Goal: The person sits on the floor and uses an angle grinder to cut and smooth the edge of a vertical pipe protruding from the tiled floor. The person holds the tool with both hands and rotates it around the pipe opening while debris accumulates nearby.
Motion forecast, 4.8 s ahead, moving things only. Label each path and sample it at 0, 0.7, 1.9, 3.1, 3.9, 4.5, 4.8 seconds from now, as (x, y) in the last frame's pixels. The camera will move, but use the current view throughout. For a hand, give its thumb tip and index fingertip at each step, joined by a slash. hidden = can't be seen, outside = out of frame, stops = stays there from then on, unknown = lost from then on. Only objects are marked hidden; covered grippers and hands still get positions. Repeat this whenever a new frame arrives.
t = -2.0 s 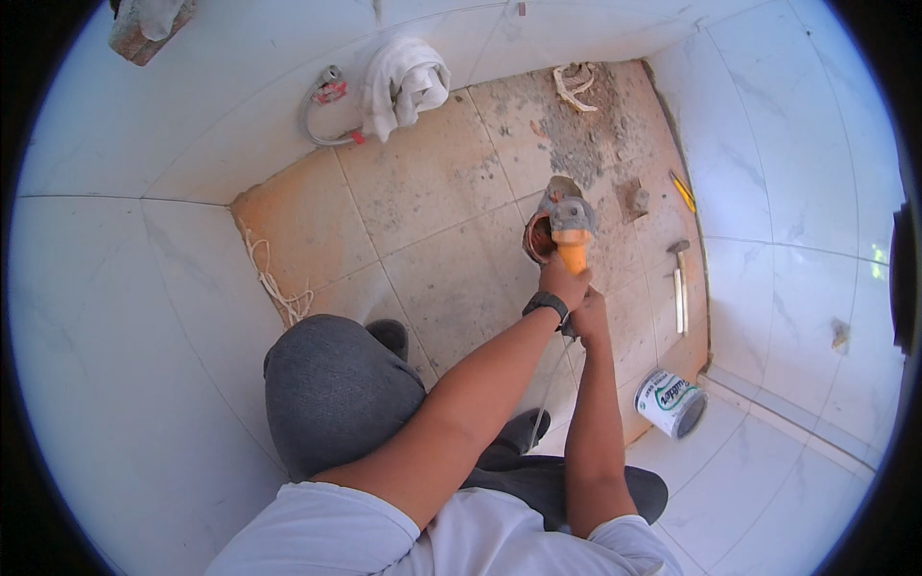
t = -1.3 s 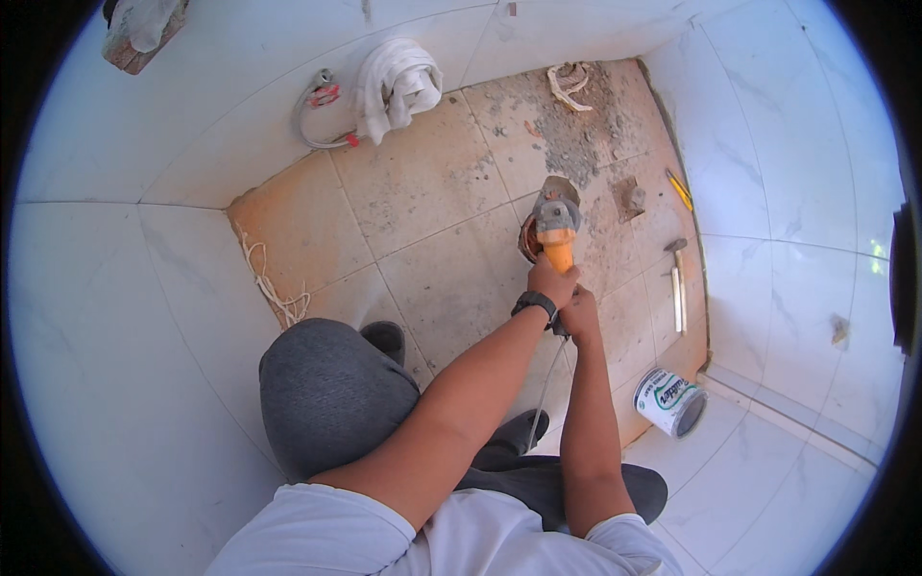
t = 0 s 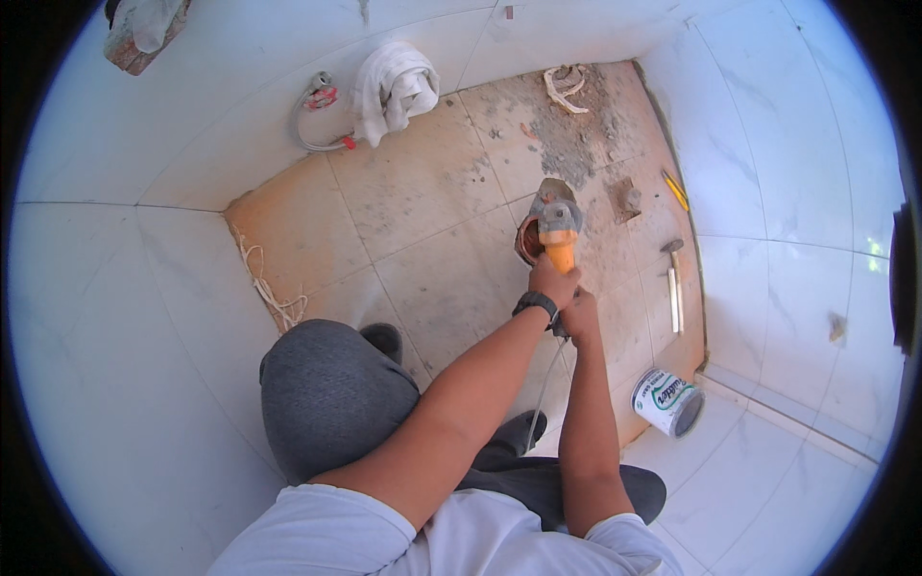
orange angle grinder: (559, 249) (563, 251) (534, 234) (535, 232) (549, 232) stops
left hand: (579, 268)/(551, 261) (580, 270)/(554, 259) (536, 241)/(529, 241) (542, 245)/(532, 242) (554, 246)/(543, 242) stops
right hand: (556, 290)/(560, 296) (557, 290)/(562, 294) (514, 287)/(525, 284) (510, 284)/(515, 287) (523, 283)/(529, 292) stops

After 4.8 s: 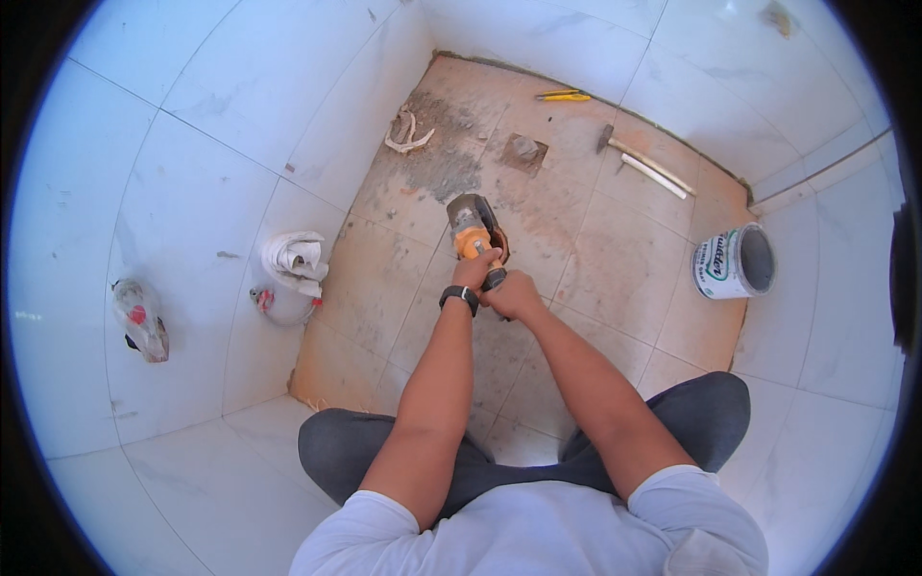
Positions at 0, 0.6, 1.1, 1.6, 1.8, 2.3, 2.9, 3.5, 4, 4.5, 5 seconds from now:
orange angle grinder: (474, 243) (476, 244) (475, 245) (481, 244) (480, 244) (481, 244) (479, 242) (482, 241) (517, 231) stops
left hand: (496, 248)/(491, 252) (501, 248)/(495, 253) (499, 247)/(494, 252) (501, 249)/(495, 250) (501, 249)/(495, 251) (502, 249)/(497, 252) (500, 247)/(496, 252) (505, 244)/(499, 247) (543, 237)/(515, 243) (541, 236)/(518, 246) (539, 237)/(521, 248)
right hand: (481, 297)/(500, 295) (487, 299)/(504, 299) (485, 300)/(502, 298) (487, 301)/(505, 298) (488, 300)/(504, 298) (487, 298)/(505, 298) (491, 299)/(507, 300) (495, 299)/(511, 297) (539, 274)/(551, 264) (536, 274)/(538, 272) (531, 274)/(538, 273)

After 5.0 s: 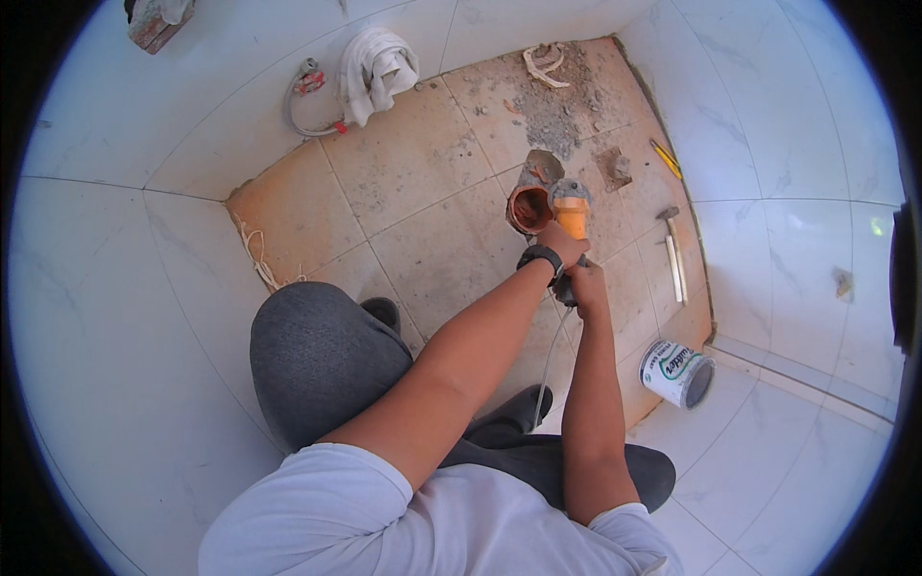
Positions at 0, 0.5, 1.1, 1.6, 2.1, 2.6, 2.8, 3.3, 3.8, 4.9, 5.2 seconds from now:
orange angle grinder: (572, 223) (568, 220) (564, 219) (561, 218) (556, 218) (552, 216) (550, 216) (549, 215) stops
left hand: (591, 244)/(561, 237) (587, 241)/(560, 239) (584, 240)/(555, 237) (583, 237)/(555, 236) (579, 238)/(551, 237) (578, 237)/(548, 236) (575, 237)/(547, 236) (572, 237)/(545, 236) (572, 235)/(544, 234) stops
right hand: (561, 265)/(562, 267) (559, 262)/(558, 265) (557, 261)/(555, 264) (555, 260)/(554, 262) (554, 263)/(551, 264) (553, 262)/(550, 264) (552, 261)/(549, 265) (550, 262)/(547, 265) (545, 259)/(546, 262) stops

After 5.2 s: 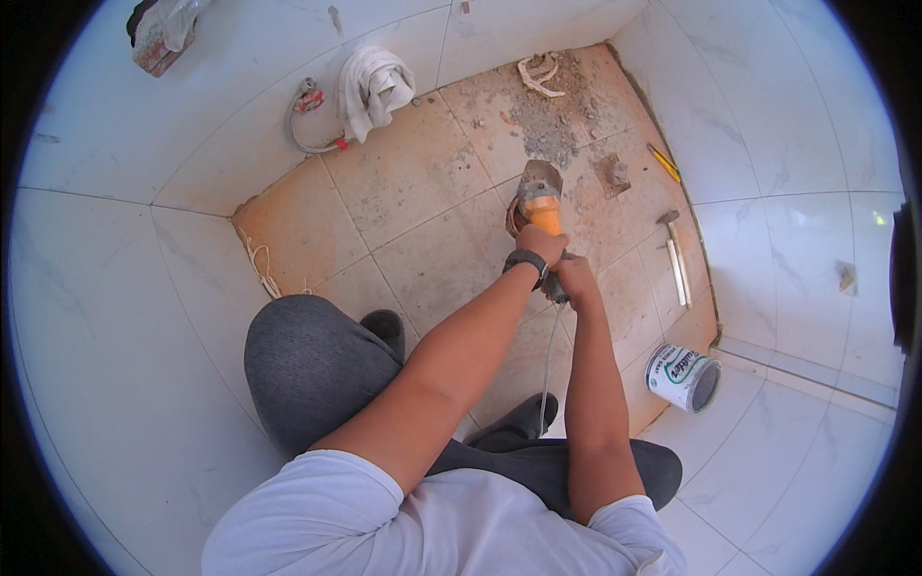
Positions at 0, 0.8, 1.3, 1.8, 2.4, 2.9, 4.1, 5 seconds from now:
orange angle grinder: (545, 219) (576, 225) (540, 232) (526, 214) (532, 217) (535, 216) stops
left hand: (567, 238)/(542, 240) (595, 242)/(567, 240) (543, 239)/(536, 245) (528, 219)/(511, 224) (530, 222)/(509, 222) (534, 225)/(514, 224) (541, 227)/(520, 228) (541, 232)/(518, 231)
right hand: (544, 263)/(546, 267) (568, 266)/(571, 271) (516, 275)/(515, 284) (501, 250)/(488, 257) (518, 249)/(506, 252) (515, 249)/(504, 253) (517, 248)/(508, 253) (524, 257)/(513, 260)

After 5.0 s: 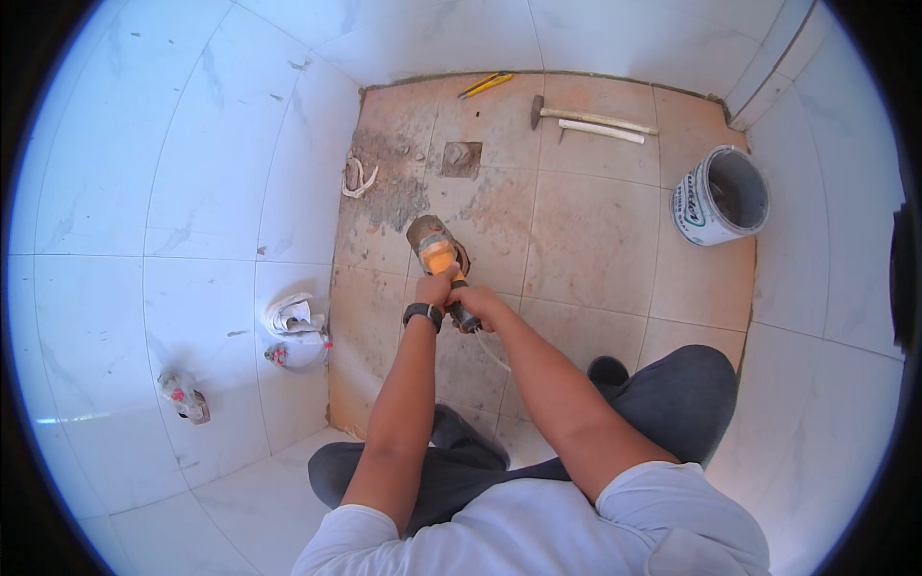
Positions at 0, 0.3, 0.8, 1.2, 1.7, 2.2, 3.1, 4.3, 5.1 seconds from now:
orange angle grinder: (439, 259) (439, 252) (436, 252) (416, 252) (437, 261) stops
left hand: (455, 262)/(451, 274) (452, 259)/(447, 271) (451, 258)/(443, 272) (425, 257)/(429, 260) (452, 266)/(457, 262) stops
right hand: (445, 301)/(447, 307) (441, 295)/(443, 302) (440, 292)/(441, 299) (431, 300)/(442, 292) (458, 306)/(473, 282) (459, 297)/(474, 279) (457, 290)/(474, 277) (459, 284)/(472, 279) (454, 283)/(467, 277)

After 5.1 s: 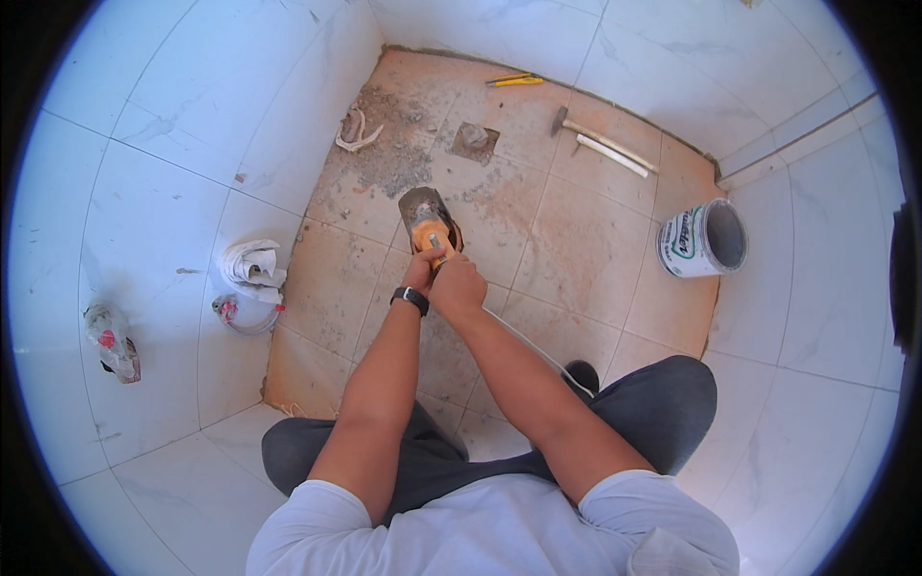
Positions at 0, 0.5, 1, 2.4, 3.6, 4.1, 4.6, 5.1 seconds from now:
orange angle grinder: (431, 239) (421, 240) (422, 234) (459, 220) (440, 229) (440, 231) (445, 217) (439, 222)
left hand: (442, 246)/(446, 245) (435, 246)/(437, 250) (432, 242)/(436, 243) (480, 215)/(484, 226) (466, 224)/(472, 231) (464, 222)/(472, 233) (471, 210)/(477, 218) (463, 214)/(472, 221)
right hand: (446, 267)/(459, 264) (431, 293)/(453, 273) (427, 291)/(449, 270) (470, 264)/(481, 262) (460, 273)/(479, 258) (466, 268)/(485, 256) (469, 259)/(489, 245) (465, 261)/(484, 248)

